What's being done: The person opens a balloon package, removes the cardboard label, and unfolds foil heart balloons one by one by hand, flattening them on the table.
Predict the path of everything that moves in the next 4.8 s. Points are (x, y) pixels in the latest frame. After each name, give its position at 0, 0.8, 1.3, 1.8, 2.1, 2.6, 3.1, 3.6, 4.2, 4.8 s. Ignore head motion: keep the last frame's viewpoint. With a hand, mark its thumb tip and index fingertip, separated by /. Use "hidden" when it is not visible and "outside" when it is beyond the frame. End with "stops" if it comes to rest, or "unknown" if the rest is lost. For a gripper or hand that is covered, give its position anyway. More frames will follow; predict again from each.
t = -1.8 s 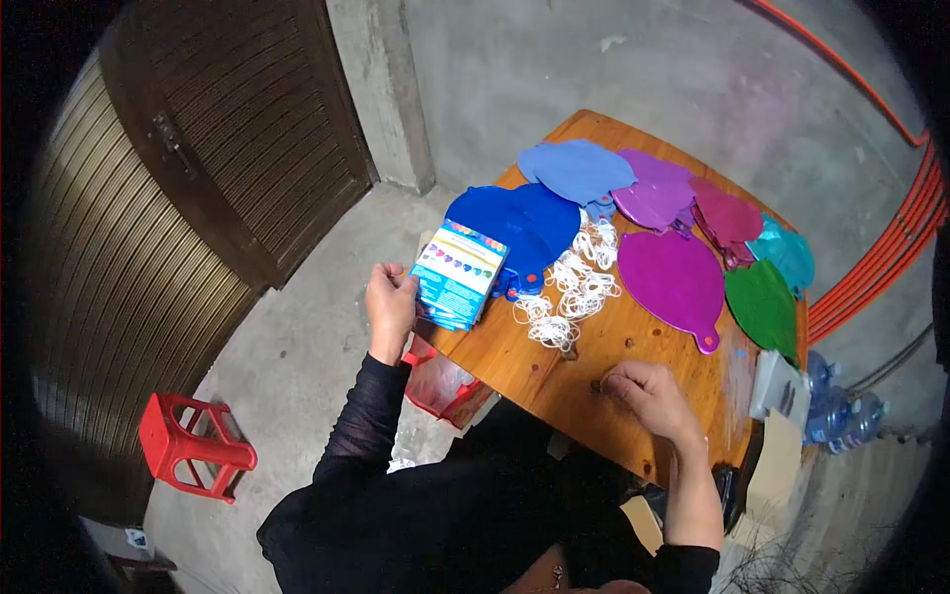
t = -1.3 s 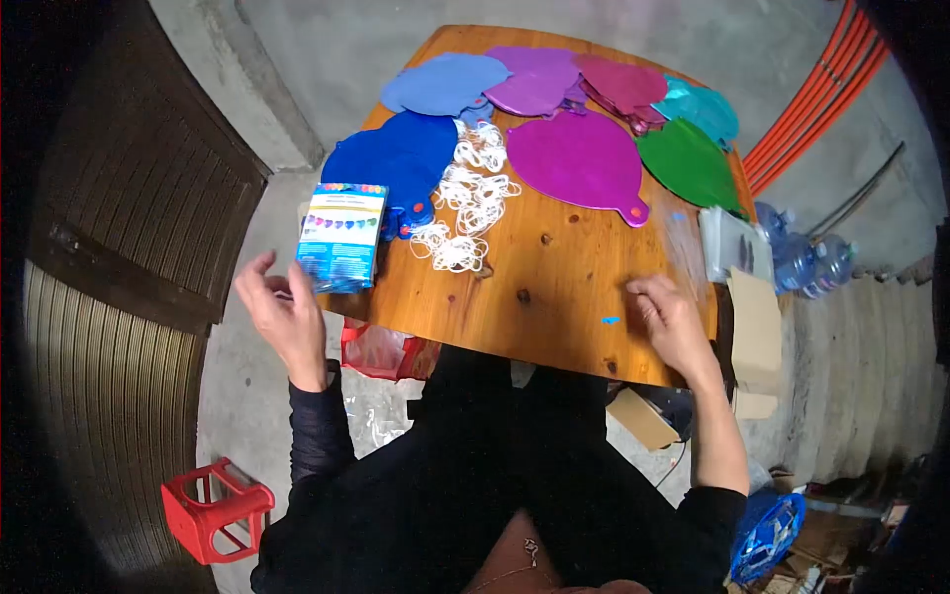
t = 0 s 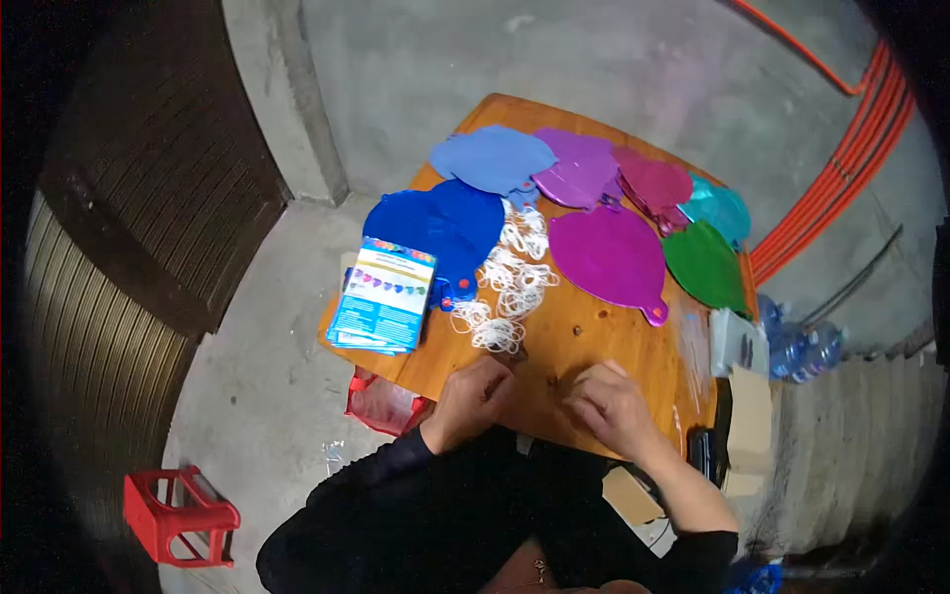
left hand: (510, 379)/(507, 377) (455, 398)/(460, 388) (442, 408)/(451, 394) (411, 398)/(422, 385) (339, 305)/(345, 304) (416, 190)/(416, 191) (423, 190)/(426, 190) (442, 195)/(434, 188) (443, 172)/(438, 173) (443, 150)/(443, 147)
right hand: (578, 398)/(578, 395) (471, 294)/(478, 295) (431, 241)/(451, 219) (448, 224)/(451, 221) (435, 218)/(441, 203) (446, 217)/(445, 213) (450, 216)/(449, 214) (433, 216)/(458, 201) (451, 211)/(455, 210) (465, 198)/(470, 203)

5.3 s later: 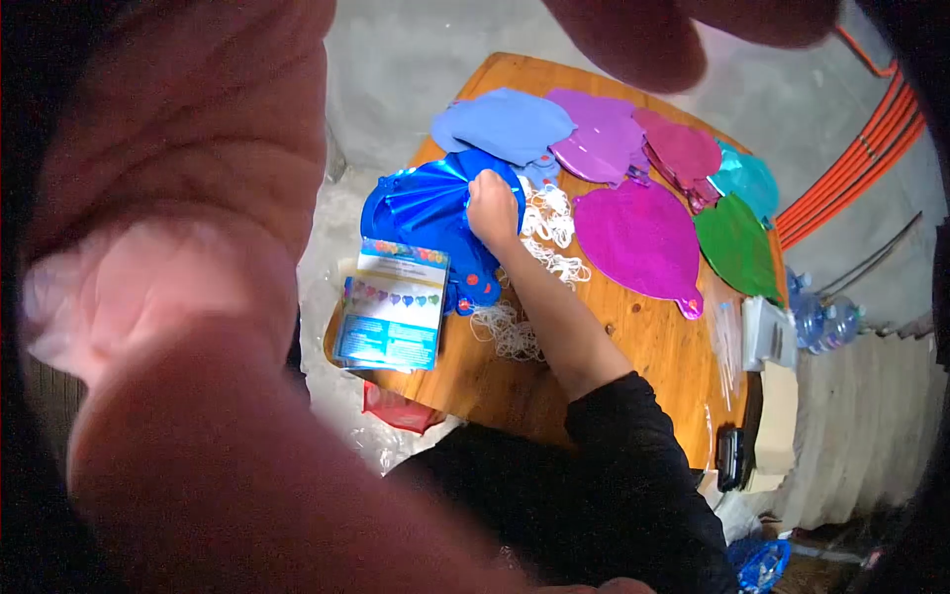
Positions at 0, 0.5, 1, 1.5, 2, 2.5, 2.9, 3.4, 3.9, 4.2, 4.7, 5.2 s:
dark blue foil heart balloon: (442, 212) (440, 205) (448, 213) (451, 183) (487, 161) (682, 184) (710, 275) (737, 301) (653, 387) (628, 390) (629, 393) (635, 410)
left hand: outside/(802, 560) (504, 511)/(814, 209) (439, 152)/(437, 153) (385, 163)/(397, 166) (429, 240)/(437, 219) (443, 215)/(438, 207) (675, 252)/(679, 229) (722, 259)/(699, 244) (602, 434)/(608, 424) (579, 439)/(585, 427) (594, 467)/(599, 431) (606, 432)/(612, 402)
right hand: (471, 185)/(478, 190) (470, 183)/(478, 188) (484, 175)/(489, 181) (493, 170)/(496, 180) (527, 154)/(520, 159) (685, 180)/(666, 177) (713, 274)/(684, 269) (798, 302)/(787, 282) (709, 448)/(715, 440) (681, 456)/(680, 446) (698, 433)/(701, 424) (623, 287)/(626, 284)

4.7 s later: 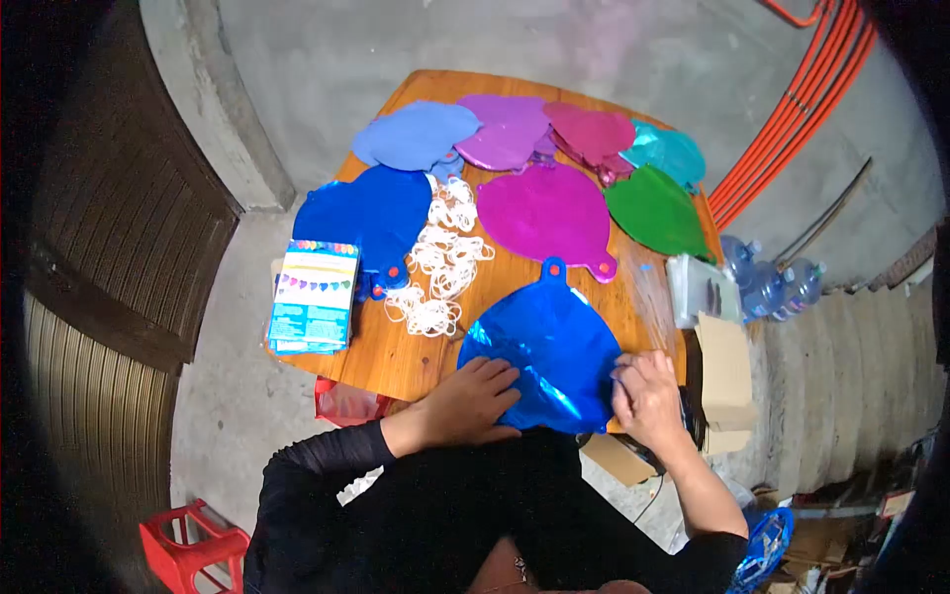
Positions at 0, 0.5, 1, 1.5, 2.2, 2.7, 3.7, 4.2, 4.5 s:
magenta foil heart balloon: (543, 214) (543, 214) (542, 210) (544, 209) (645, 180) (688, 270) (646, 285) (705, 271) (651, 375)
left hand: (513, 432)/(512, 395) (506, 388)/(506, 355) (497, 323)/(483, 313) (514, 249)/(513, 248) (524, 252)/(517, 245) (533, 229)/(533, 211) (583, 186)/(577, 165) (594, 213)/(612, 318) (527, 204)/(603, 294)
right hand: (620, 388)/(620, 377) (523, 257)/(526, 254) (529, 243)/(535, 241) (534, 223)/(542, 238) (705, 179)/(699, 168) (745, 253)/(742, 236) (716, 299)/(715, 287) (760, 364)/(771, 354) (701, 429)/(709, 420)

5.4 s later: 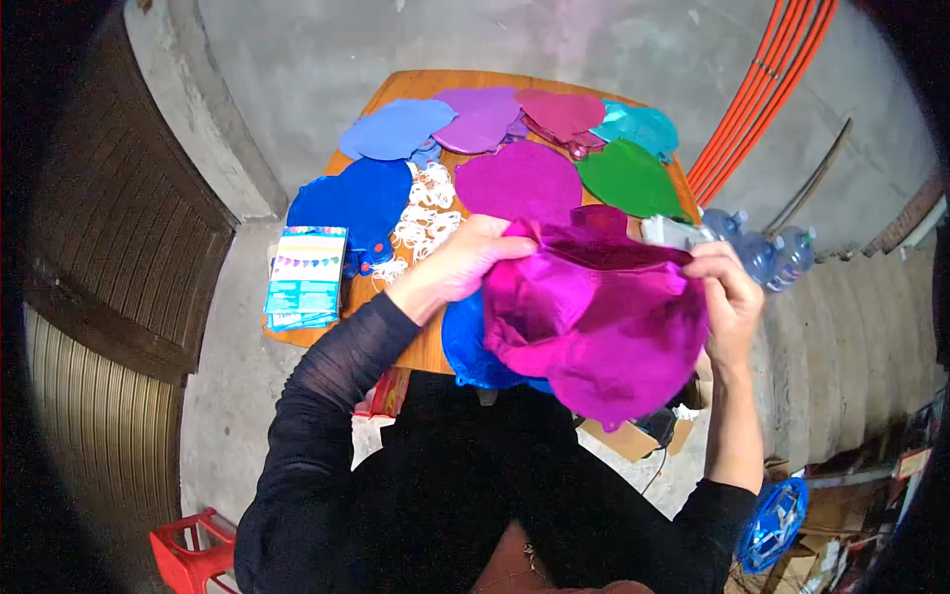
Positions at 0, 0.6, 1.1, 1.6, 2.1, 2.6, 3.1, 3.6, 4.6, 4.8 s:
magenta foil heart balloon: (597, 319) (522, 325) (524, 325) (532, 329) stops
green foil heart balloon: (631, 180) (631, 180) (631, 180) (631, 180) (631, 180) (637, 174) (639, 176) (640, 175) (741, 137) (703, 125)
left hand: (536, 245)/(541, 244) (467, 298)/(455, 297) (464, 292)/(448, 284) (529, 301)/(516, 279) (545, 280)/(529, 258) (571, 239)/(556, 223) (583, 201)/(589, 187) (597, 204)/(607, 195) (620, 120)/(623, 141) (613, 132)/(617, 131)
right hand: (702, 276)/(688, 273) (591, 294)/(589, 303) (582, 284)/(582, 290) (583, 290)/(587, 292) (608, 197)/(611, 200) (602, 188)/(601, 192) (603, 183)/(611, 193) (608, 177)/(619, 183) (780, 89)/(762, 78) (754, 79)/(730, 66)

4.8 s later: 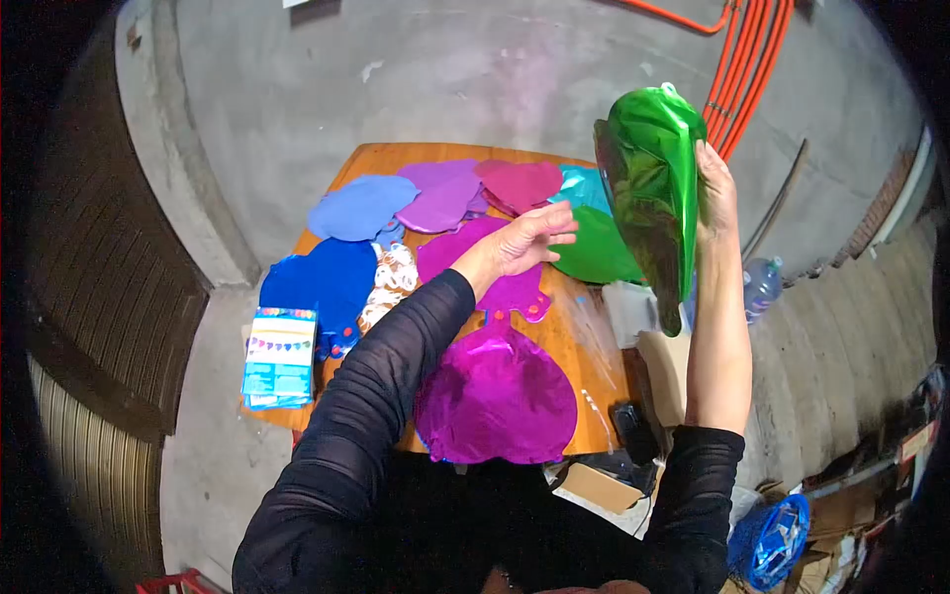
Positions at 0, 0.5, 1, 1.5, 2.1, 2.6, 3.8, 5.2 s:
green foil heart balloon: (653, 193) (586, 236) (509, 353) (494, 390) (496, 390) (496, 385) (502, 397) (498, 403)
left hand: (564, 213)/(571, 206) (497, 232)/(500, 226) (406, 372)/(413, 362) (416, 415)/(417, 409) (448, 475)/(465, 428) (440, 443)/(452, 426) (494, 414)/(506, 375) (491, 407)/(513, 358)
right hand: (700, 140)/(676, 130) (670, 179)/(649, 160) (620, 372)/(593, 365) (576, 405)/(564, 397) (541, 476)/(527, 432) (540, 446)/(531, 432) (546, 487)/(513, 483) (569, 202)/(571, 195)

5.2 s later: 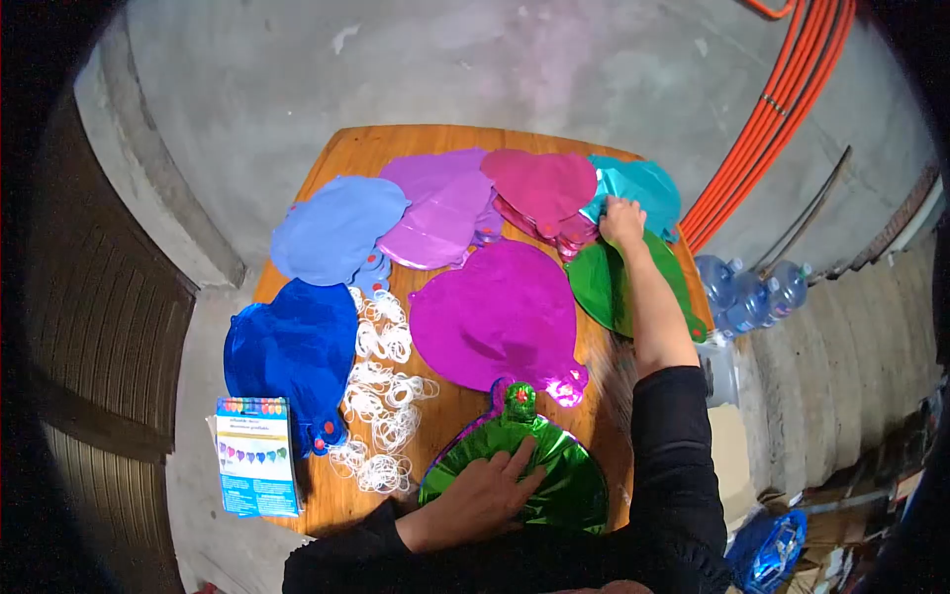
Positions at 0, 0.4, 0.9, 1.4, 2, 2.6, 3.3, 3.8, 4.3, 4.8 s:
teal foil heart balloon: (635, 190) (633, 190) (631, 191) (650, 109) (657, 221) (604, 483) (524, 423) (535, 494) (611, 499) (568, 490)
left hand: (513, 517)/(541, 465) (514, 503)/(541, 465) (515, 493)/(538, 464) (514, 517)/(539, 467) (529, 524)/(535, 470) (516, 533)/(508, 527) (438, 490)/(443, 470) (411, 507)/(412, 493) (517, 555)/(523, 519) (483, 526)/(471, 520)
right hand: (606, 214)/(608, 204) (630, 207)/(646, 205) (630, 202)/(636, 206) (680, 130)/(679, 133) (666, 237)/(646, 215) (663, 438)/(604, 443) (653, 465)/(644, 443) (653, 462)/(656, 462) (659, 528)/(650, 510) (663, 524)/(657, 515)

